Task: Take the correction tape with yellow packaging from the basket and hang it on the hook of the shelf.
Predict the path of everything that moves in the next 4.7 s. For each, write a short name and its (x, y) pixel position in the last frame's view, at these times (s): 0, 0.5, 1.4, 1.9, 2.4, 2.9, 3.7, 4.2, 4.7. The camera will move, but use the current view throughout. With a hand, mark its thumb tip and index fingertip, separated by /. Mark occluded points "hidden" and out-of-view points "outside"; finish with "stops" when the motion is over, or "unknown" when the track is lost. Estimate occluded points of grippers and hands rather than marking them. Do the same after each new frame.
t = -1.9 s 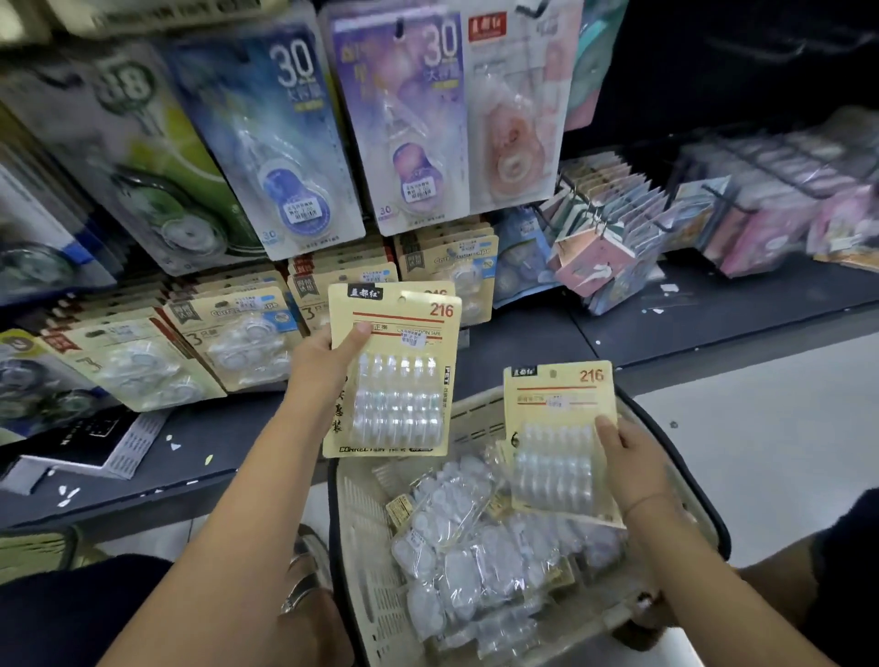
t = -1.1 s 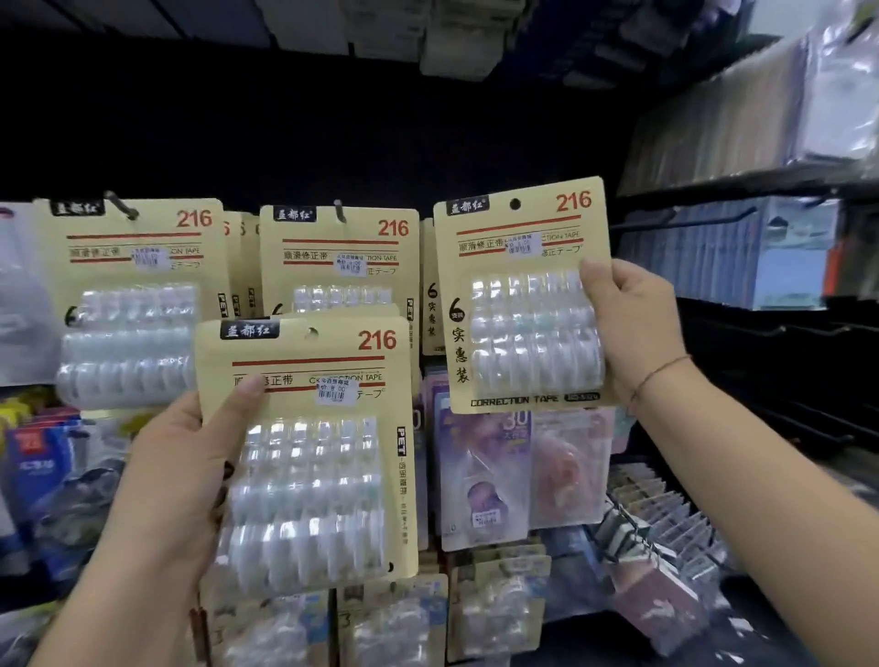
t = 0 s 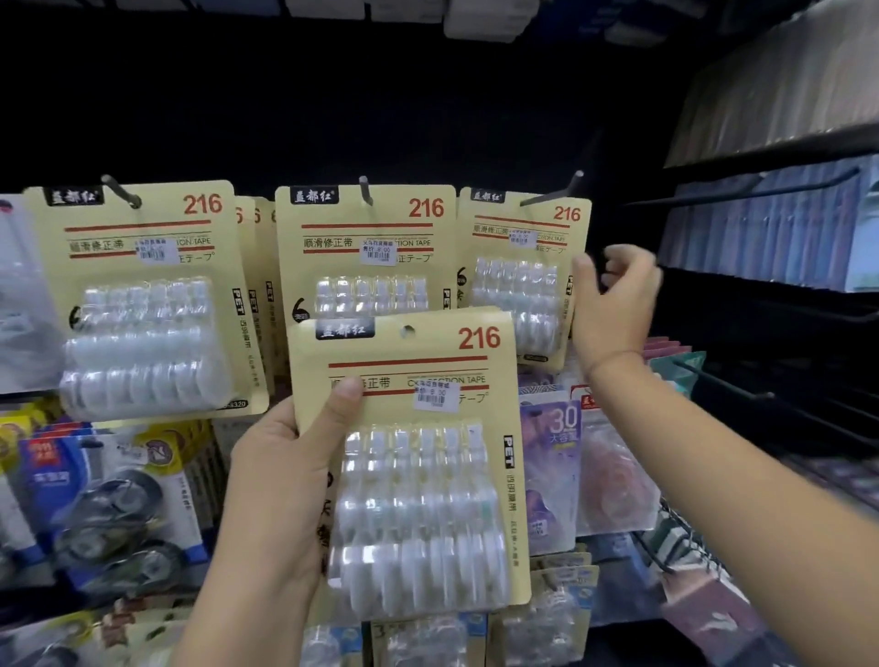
yellow correction tape pack: (412, 465) (497, 465) (584, 276) (545, 282) (555, 276) (555, 276) hidden hidden hidden
yellow correction tape pack: hidden hidden (369, 456) (373, 443) (447, 461) (545, 415) (567, 291) (588, 351) (588, 351)
left hand: (354, 378)/(354, 368) (381, 388)/(435, 396) (252, 383)/(294, 389) (252, 376)/(297, 379) (336, 383)/(380, 383) (410, 366)/(447, 350) (411, 225)/(363, 168) (529, 483)/(471, 411) outside
right hand: (582, 253)/(595, 255) (569, 390)/(557, 399) (659, 232)/(657, 247) (606, 250)/(601, 264) (587, 372)/(585, 348) (588, 376)/(589, 356) (607, 264)/(612, 257) (685, 500)/(715, 472) outside

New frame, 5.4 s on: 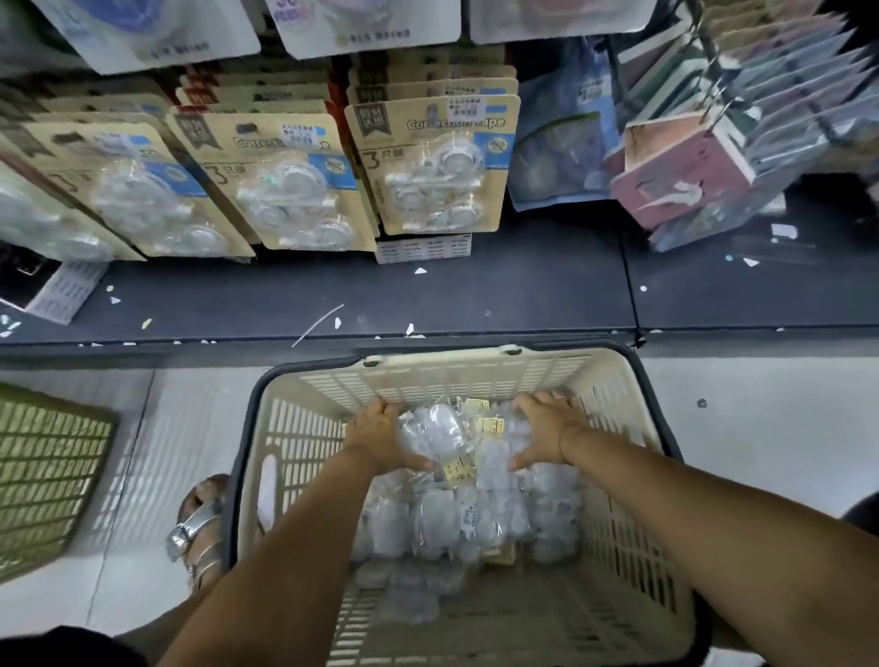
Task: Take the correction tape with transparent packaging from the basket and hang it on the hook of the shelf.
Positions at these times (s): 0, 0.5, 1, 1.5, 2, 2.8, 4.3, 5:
transparent correction tape pouch: hidden (517, 463) (527, 449) (553, 375) (544, 225) (572, 342) (599, 240) hidden
transparent correction tape pouch: hidden (433, 472) (417, 436) (421, 334) (405, 149) (374, 305) (431, 239) (477, 19)
transparent correction tape pouch: hidden hidden hidden hidden hidden hidden (362, 268) (362, 49)
left hand: (439, 465)/(400, 400) (413, 499)/(403, 437) (431, 452)/(392, 405) (431, 292)/(416, 306) (481, 235)/(471, 222) (333, 187)/(476, 235) (541, 398)/(492, 231) unknown
right hand: (505, 466)/(512, 401) (530, 491)/(530, 456) (531, 437)/(543, 453) (586, 329)/(549, 346) (599, 196)/(564, 221) (474, 325)/(553, 183) (627, 200)/(631, 257) unknown

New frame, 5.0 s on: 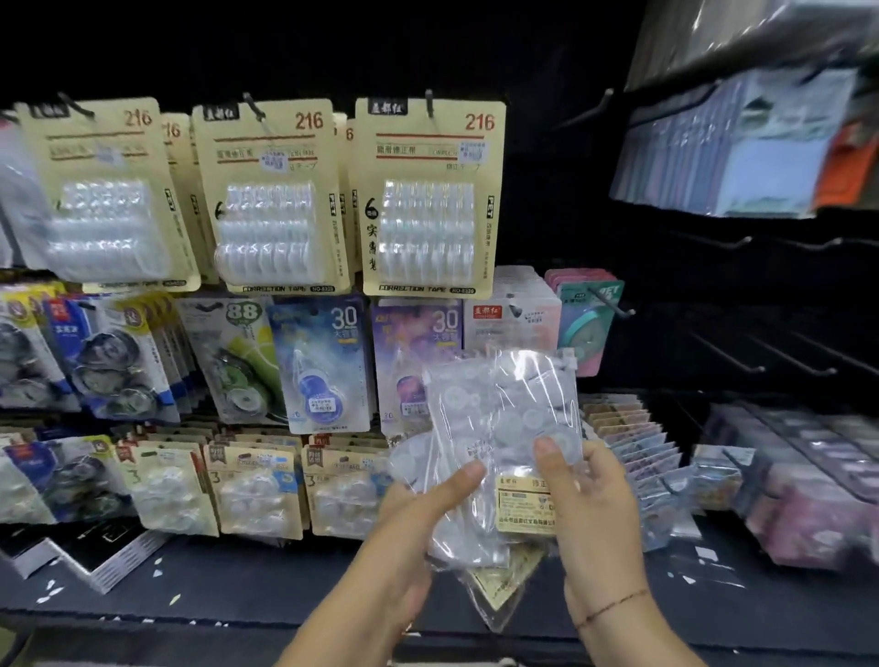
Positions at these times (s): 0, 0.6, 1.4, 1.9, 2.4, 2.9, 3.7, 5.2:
transparent correction tape pouch: (529, 443) (605, 182) (611, 195) (625, 190) (571, 203) (539, 199) (520, 173) (520, 173)
transparent correction tape pouch: (464, 461) (484, 383) (434, 253) (434, 241) (412, 243) (396, 236) (414, 242) (560, 192)
transparent correction tape pouch: (433, 465) (438, 404) (392, 293) (397, 285) (378, 285) (358, 279) (375, 288) (382, 300)
left hand: (492, 476)/(468, 463) (478, 522)/(476, 422) (442, 324)/(403, 272) (437, 330)/(405, 265) (417, 320)/(381, 254) (397, 298)/(362, 251) (432, 311)/(391, 266) (435, 318)/(387, 278)
right hand: (534, 437)/(536, 450) (618, 178)/(640, 211) (619, 183)/(626, 210) (637, 177)/(648, 195) (571, 205)/(570, 227) (537, 196)/(552, 222) (517, 201)/(525, 201) (565, 205)/(565, 236)

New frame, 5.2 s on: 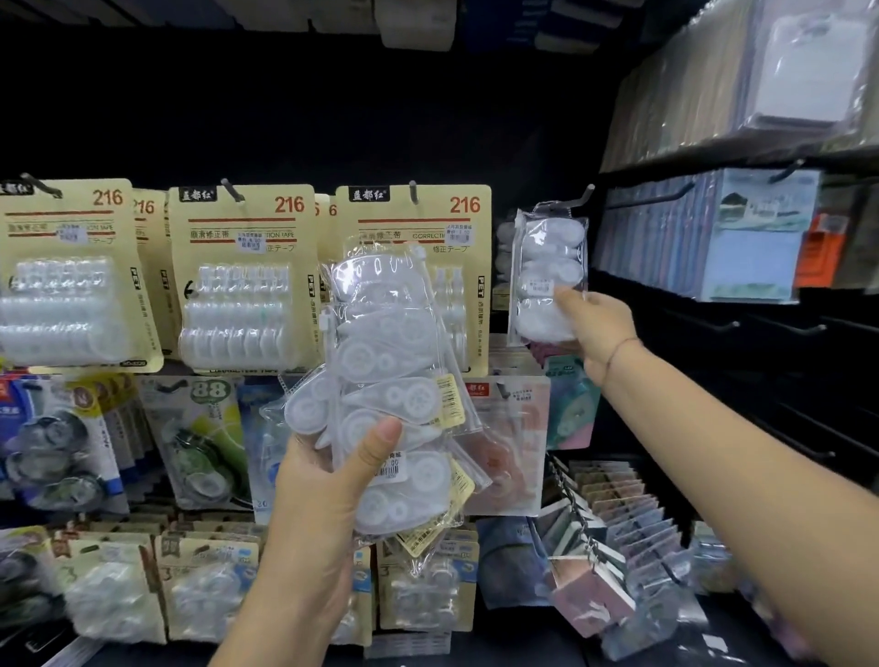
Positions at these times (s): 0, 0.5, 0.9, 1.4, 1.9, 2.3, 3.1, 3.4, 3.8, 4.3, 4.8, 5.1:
transparent correction tape pouch: (548, 278) (523, 263) (510, 265) (510, 265) (510, 265) (510, 265) (510, 265) (510, 265) hidden hidden hidden hidden
transparent correction tape pouch: (360, 399) (356, 389) (361, 395) (438, 400) (542, 358) (590, 284) (597, 282) (597, 281) (543, 277) (534, 261) (513, 265) (513, 265)
transparent correction tape pouch: (389, 351) (390, 341) (394, 351) (416, 366) (384, 394) (377, 388) (377, 380) (376, 378) (374, 371) (368, 365) (393, 388) (436, 407)
transparent correction tape pouch: (405, 461) (401, 444) (406, 456) (440, 491) (431, 498) (416, 477) (413, 469) (412, 467) (407, 458) (394, 440) (413, 483) (437, 528)
left hand: (418, 424)/(367, 370) (396, 413)/(356, 364) (412, 436)/(372, 374) (434, 427)/(408, 396) (392, 431)/(401, 410) (387, 422)/(388, 392) (386, 418)/(387, 390) (383, 416)/(386, 384) (384, 409)/(384, 375) (376, 403)/(374, 369) (408, 433)/(402, 396) (444, 456)/(440, 411)
right hand: (551, 282)/(552, 312) (523, 271)/(543, 294) (523, 288)/(537, 263) (458, 402)/(466, 378) (549, 311)/(536, 311) (590, 226)/(589, 250) (591, 218)/(605, 245) (590, 227)/(590, 245) (552, 236)/(546, 263) (524, 237)/(551, 261) (536, 316)/(530, 305) (454, 412)/(459, 398)

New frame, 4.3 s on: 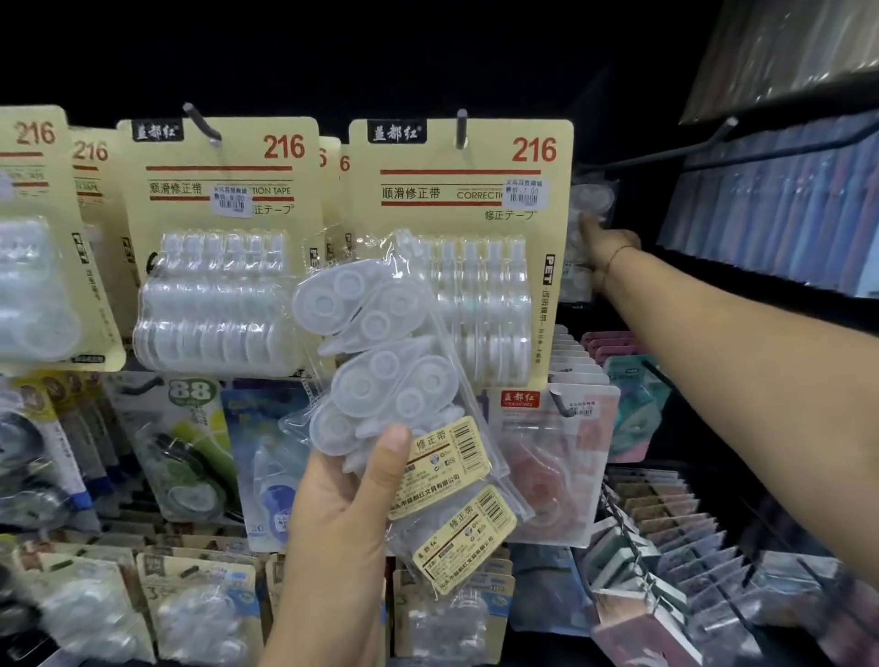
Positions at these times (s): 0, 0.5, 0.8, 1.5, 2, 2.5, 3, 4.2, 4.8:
transparent correction tape pouch: (391, 378) (431, 424) (504, 467) (725, 252) (702, 272) (590, 242) (587, 231) stops
transparent correction tape pouch: (429, 488) (463, 597) outside (425, 559) (417, 554) (409, 479) (428, 508) (783, 264) (800, 244)
left hand: (404, 436)/(400, 381) (457, 500)/(442, 429) (522, 554)/(504, 462) (360, 462)/(397, 421) (358, 458)/(395, 420) (363, 423)/(389, 376) (388, 443)/(415, 388) (530, 159)/(479, 105) (524, 167)/(481, 117)
right hand: (581, 206)/(608, 236) (643, 316)/(634, 300) (536, 478)/(532, 443) (744, 218)/(753, 238) (720, 246)/(721, 267) (599, 240)/(596, 257) (603, 257)/(636, 226) (774, 249)/(740, 312) (789, 228)/(746, 303)

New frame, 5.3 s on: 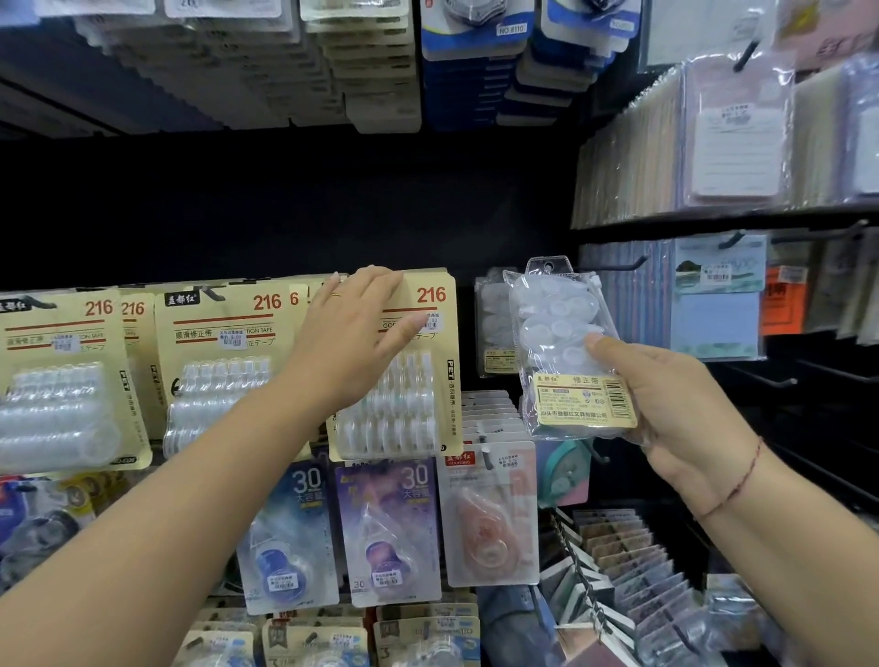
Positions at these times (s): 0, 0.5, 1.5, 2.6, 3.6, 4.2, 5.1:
transparent correction tape pouch: (569, 352) (537, 350) (499, 448) stops
left hand: (419, 308)/(398, 272) (422, 309)/(398, 271) (383, 619)/(351, 541) outside outside outside outside
right hand: (583, 334)/(580, 357) (551, 345)/(549, 365) (529, 540)/(543, 503) outside outside outside (548, 646)/outside

